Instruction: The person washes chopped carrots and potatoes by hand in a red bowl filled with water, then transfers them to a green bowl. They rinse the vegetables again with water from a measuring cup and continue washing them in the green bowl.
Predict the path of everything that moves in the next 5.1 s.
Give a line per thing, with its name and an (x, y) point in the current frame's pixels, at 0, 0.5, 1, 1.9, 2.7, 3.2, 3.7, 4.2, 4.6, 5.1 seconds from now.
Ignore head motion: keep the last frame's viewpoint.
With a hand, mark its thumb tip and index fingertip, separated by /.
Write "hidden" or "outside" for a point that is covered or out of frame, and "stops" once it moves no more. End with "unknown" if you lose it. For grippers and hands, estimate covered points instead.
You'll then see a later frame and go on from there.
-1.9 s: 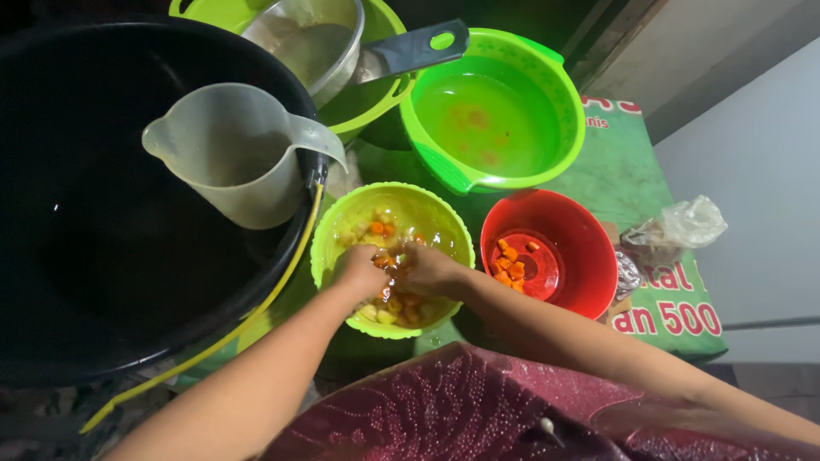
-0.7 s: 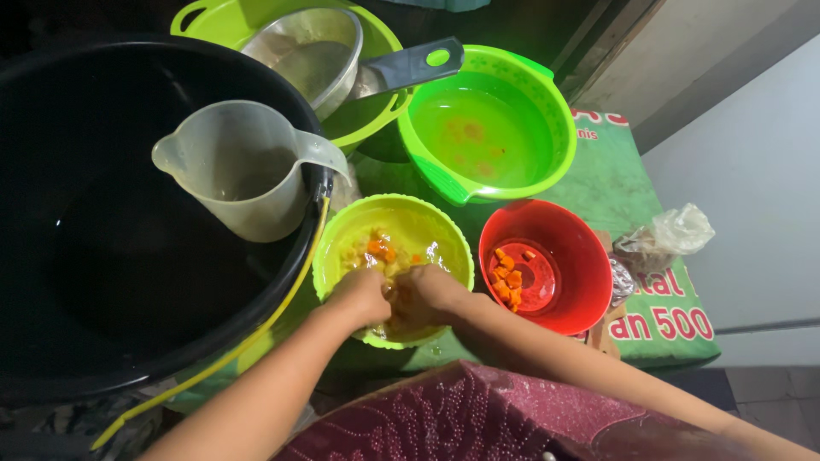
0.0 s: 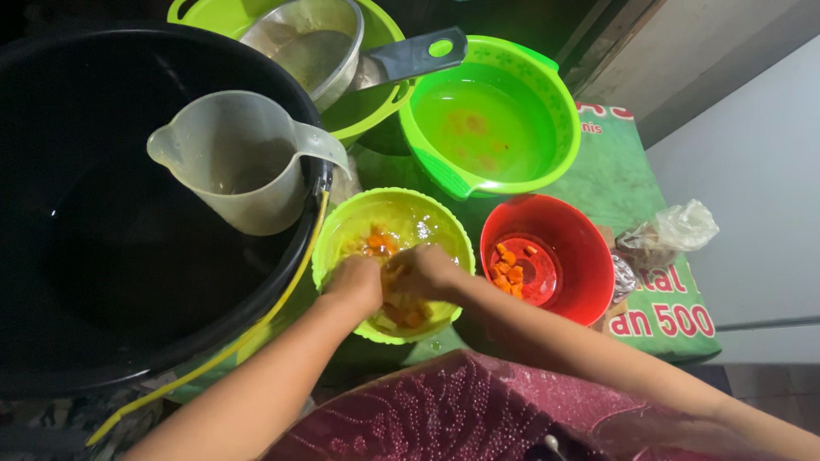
handful of chopped carrots: hidden (371, 287) (374, 278) (414, 251) (514, 254) (502, 267) stops
left hand: (368, 291)/(368, 281) (379, 277)/(386, 267) (380, 263)/(386, 249) (409, 230)/(419, 232) (502, 209)/(511, 233) (382, 261)/(383, 261) (369, 282)/(379, 263) (379, 281)/(379, 267) (382, 292)/(374, 263) (385, 275)/(389, 265)
right hand: (396, 290)/(391, 275) (390, 271)/(383, 273) (401, 271)/(399, 263) (419, 253)/(411, 242) (538, 254)/(518, 244) (438, 274)/(424, 262) (396, 294)/(394, 284) (415, 291)/(411, 281) (389, 317)/(397, 290) (388, 312)/(388, 313)

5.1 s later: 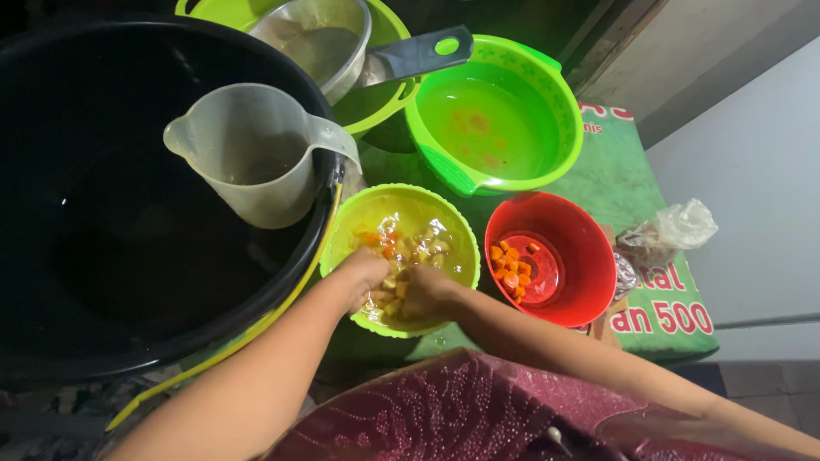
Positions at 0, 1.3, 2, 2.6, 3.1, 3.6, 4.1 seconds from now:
handful of chopped carrots: hidden hidden (426, 271) (426, 267) (429, 260) (422, 265) (493, 255)
left hand: (391, 268)/(395, 258) (390, 279)/(389, 272) (382, 257)/(387, 249) (398, 256)/(395, 239) (385, 236)/(390, 240) (396, 232)/(407, 236) (411, 225)/(415, 238)
right hand: (394, 305)/(394, 305) (417, 277)/(409, 271) (418, 254)/(410, 256) (415, 253)/(405, 252) (430, 235)/(418, 246) (428, 239)/(409, 250) (507, 232)/(493, 231)

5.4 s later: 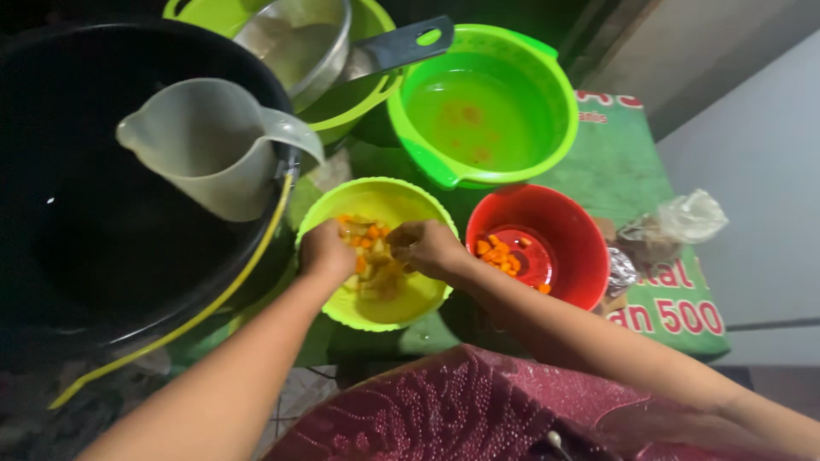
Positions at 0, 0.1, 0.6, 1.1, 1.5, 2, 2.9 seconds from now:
left hand: (351, 252)/(343, 233) (356, 258)/(353, 238) (358, 270)/(360, 259) (364, 256)/(363, 247) (361, 236)/(362, 231) (366, 248)/(359, 219) (353, 220)/(355, 214)
right hand: (397, 251)/(391, 238) (386, 252)/(381, 232) (372, 264)/(364, 245) (365, 277)/(361, 257) (398, 236)/(394, 232) (382, 263)/(379, 239) (398, 227)/(396, 221)

